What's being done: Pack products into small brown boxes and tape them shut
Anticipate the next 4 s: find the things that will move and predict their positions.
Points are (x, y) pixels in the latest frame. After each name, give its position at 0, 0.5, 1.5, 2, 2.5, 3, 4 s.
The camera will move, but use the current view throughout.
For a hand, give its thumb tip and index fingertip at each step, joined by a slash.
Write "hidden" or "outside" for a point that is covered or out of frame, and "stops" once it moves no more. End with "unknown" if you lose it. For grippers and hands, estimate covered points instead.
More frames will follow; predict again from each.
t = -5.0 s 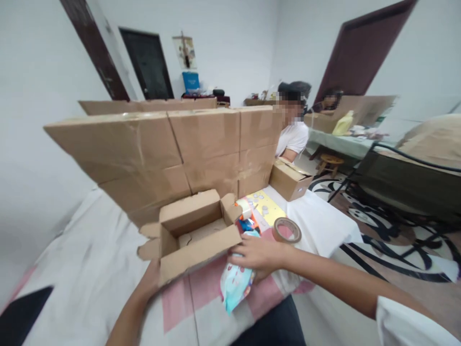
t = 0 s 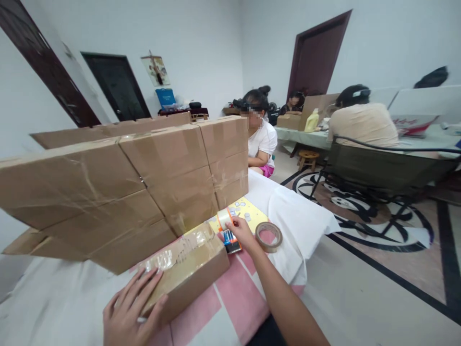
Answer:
orange and blue tape dispenser: (228, 231) (242, 246) (246, 252) (251, 252) (249, 253) (247, 254) (251, 257)
left hand: (162, 294)/(162, 274) (219, 291)/(220, 274) (245, 279)/(249, 293) (251, 287)/(254, 296) (246, 286)/(248, 290) (246, 286)/(247, 297) (243, 292)/(242, 311)
right hand: (226, 223)/(229, 228) (241, 231)/(237, 234) (254, 237)/(246, 250) (263, 231)/(255, 238) unknown

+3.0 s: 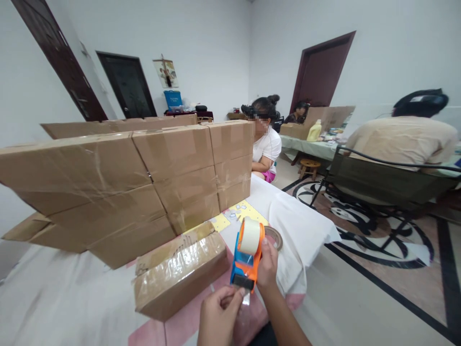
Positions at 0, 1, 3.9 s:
orange and blue tape dispenser: (248, 254) (252, 257) (247, 264)
left hand: (245, 287)/(245, 299) (242, 293)/(239, 313) (229, 297)/(219, 320)
right hand: (264, 238)/(254, 239) (269, 233)/(261, 230) (261, 245)/(254, 239)

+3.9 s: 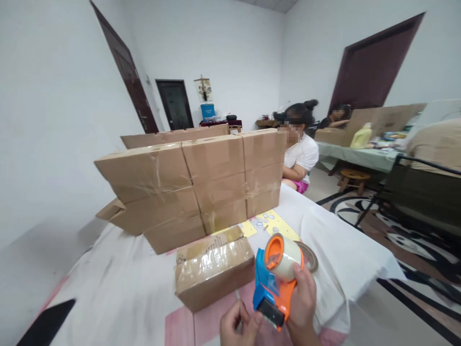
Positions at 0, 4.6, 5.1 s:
orange and blue tape dispenser: (277, 279) hidden (273, 334)

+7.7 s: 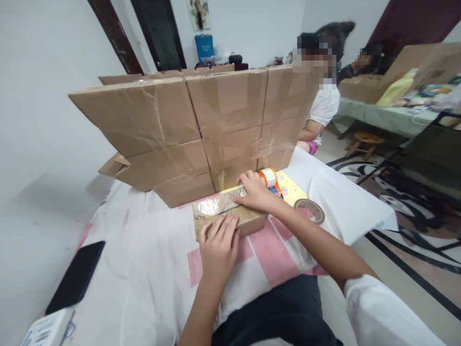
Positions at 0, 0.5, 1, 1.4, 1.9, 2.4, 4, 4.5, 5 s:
small brown cardboard box: (228, 213) (233, 220) (246, 226) (243, 227) (241, 229) (235, 230) (290, 216) (329, 170) (311, 152)
left hand: (236, 230)/(239, 218) (231, 239)/(239, 229) (245, 242)/(251, 235) (243, 243)/(248, 235) (238, 242)/(244, 237) (231, 242)/(234, 236) unknown
right hand: (237, 200)/(238, 184) (269, 250)/(260, 205) (296, 237)/(292, 201) (285, 178)/(279, 175) (298, 183)/(297, 186) (278, 236)/(280, 239) (323, 243)/(329, 220) (340, 185)/(340, 180) (320, 168)/(323, 163)

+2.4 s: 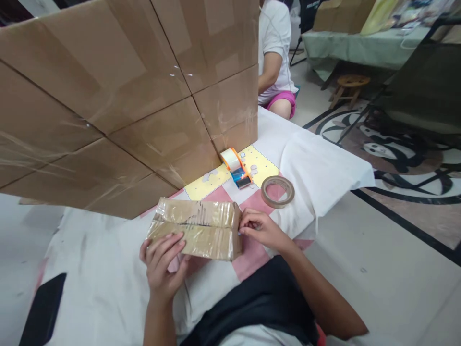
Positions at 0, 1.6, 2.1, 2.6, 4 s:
small brown cardboard box: (196, 231) (247, 208) (298, 134) (280, 115) (281, 117)
right hand: (237, 231)/(241, 233) (281, 232)/(286, 205) (309, 150)/(311, 144) (291, 133)/(295, 125) (281, 139)/(286, 146)

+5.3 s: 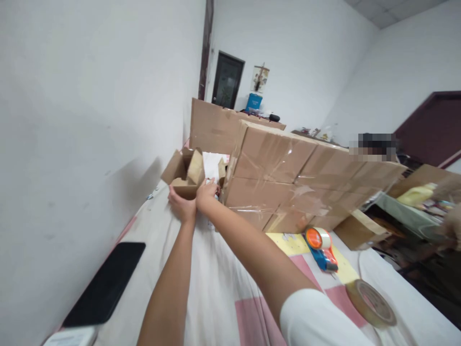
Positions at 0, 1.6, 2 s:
small brown cardboard box: (187, 174) hidden outside
white and yellow soft packet: (212, 171) (251, 269) (384, 290)
right hand: (200, 193)/(203, 183) (269, 267)/(255, 263) (417, 315)/(390, 300)

